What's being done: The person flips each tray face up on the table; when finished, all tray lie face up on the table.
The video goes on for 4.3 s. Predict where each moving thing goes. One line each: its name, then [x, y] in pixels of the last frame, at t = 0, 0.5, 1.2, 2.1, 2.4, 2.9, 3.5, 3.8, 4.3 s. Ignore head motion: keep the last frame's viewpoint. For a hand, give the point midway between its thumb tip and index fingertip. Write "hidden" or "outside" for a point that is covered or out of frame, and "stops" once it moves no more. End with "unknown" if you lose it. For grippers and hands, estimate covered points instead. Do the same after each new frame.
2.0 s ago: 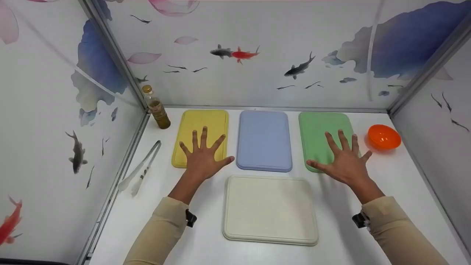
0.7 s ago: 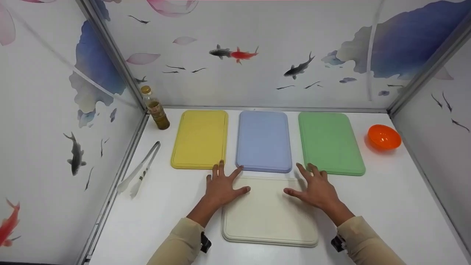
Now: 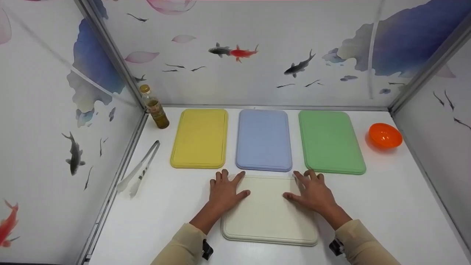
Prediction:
cream tray: [269, 210] [268, 209] [264, 205] [262, 191] [263, 188] [266, 183] [273, 179] [275, 179] [278, 179]
left hand: [250, 181] [248, 176] [242, 168] [246, 148] [248, 144] [256, 137] [273, 132] [280, 132] [286, 132]
right hand: [293, 184] [290, 183] [285, 180] [283, 174] [282, 172] [278, 171] [275, 169] [274, 173] [281, 152]

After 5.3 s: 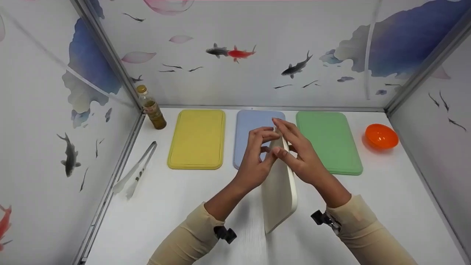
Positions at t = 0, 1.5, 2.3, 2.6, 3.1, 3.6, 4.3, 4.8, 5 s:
cream tray: [278, 183] [281, 176] [277, 178] [271, 178] [266, 188] [264, 201] [263, 205] stops
left hand: [284, 143] [271, 161] [263, 160] [258, 158] [257, 166] [256, 181] [256, 184] [255, 184] [247, 177]
right hand: [278, 135] [301, 133] [307, 140] [300, 146] [298, 164] [294, 179] [292, 183] [291, 186] [289, 185]

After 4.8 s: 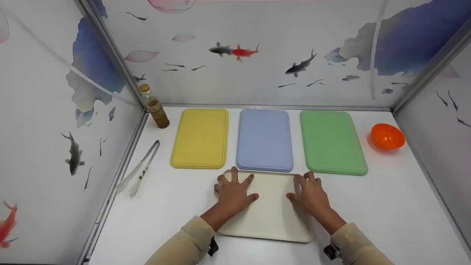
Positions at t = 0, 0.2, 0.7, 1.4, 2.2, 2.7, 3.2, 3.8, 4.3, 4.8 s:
yellow tray: [200, 138] [200, 138] [200, 138] [200, 137] [197, 130] [197, 123] [201, 119] [204, 116] [211, 118] [212, 117]
left hand: [258, 184] [249, 176] [206, 153] [189, 150] [183, 138] [187, 131] [197, 127] [202, 129] [202, 126] [216, 133]
right hand: [295, 186] [292, 185] [254, 161] [222, 161] [218, 160] [212, 162] [209, 158] [207, 125] [210, 120] [211, 120]

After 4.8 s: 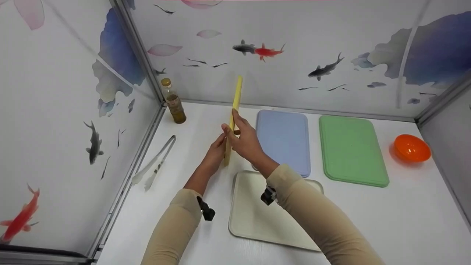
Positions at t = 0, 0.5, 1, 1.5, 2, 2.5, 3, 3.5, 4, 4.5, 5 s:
yellow tray: [233, 116] [236, 116] [233, 114] [230, 113] [225, 114] [222, 117] [218, 122] [216, 127] [213, 132] stops
left hand: [234, 133] [236, 137] [235, 134] [231, 132] [226, 132] [221, 134] [213, 132] [212, 137] [211, 143] stops
right hand: [232, 119] [239, 118] [242, 117] [242, 115] [231, 131] [235, 138] [233, 143] [231, 148] [230, 151] stops

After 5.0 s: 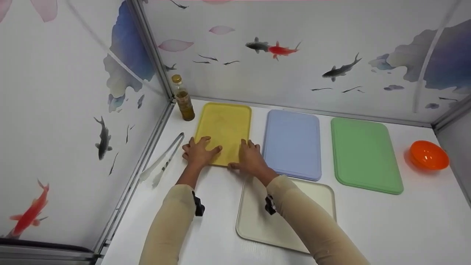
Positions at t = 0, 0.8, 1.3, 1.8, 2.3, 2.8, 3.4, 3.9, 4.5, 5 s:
blue tray: [292, 144] [292, 144] [293, 144] [292, 143] [290, 141] [288, 135] [289, 127] [291, 120] [292, 118] [297, 118]
left hand: [219, 143] [264, 140] [278, 150] [283, 155] [281, 152] [281, 145] [285, 133] [298, 131] [307, 135] [311, 135]
right hand: [238, 153] [281, 145] [310, 158] [310, 160] [306, 157] [304, 152] [301, 148] [298, 147] [297, 144] [302, 128]

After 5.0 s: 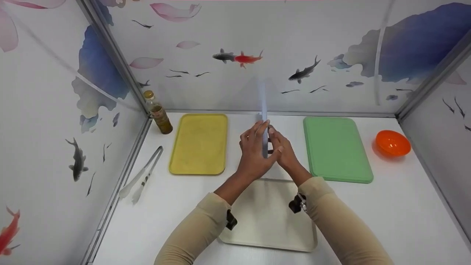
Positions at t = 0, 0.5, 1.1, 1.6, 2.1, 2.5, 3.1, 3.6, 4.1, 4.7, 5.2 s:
blue tray: [264, 121] [265, 118] [266, 120] [268, 121] [264, 119] [264, 117] [263, 120] [261, 122] [263, 127] [261, 141] [262, 144]
left hand: [278, 135] [267, 129] [268, 135] [271, 144] [270, 141] [269, 139] [265, 141] [262, 142] [260, 142] [259, 155] [260, 160]
right hand: [272, 129] [267, 119] [269, 121] [271, 121] [275, 119] [282, 117] [282, 123] [273, 140] [279, 148] [277, 157] [277, 161]

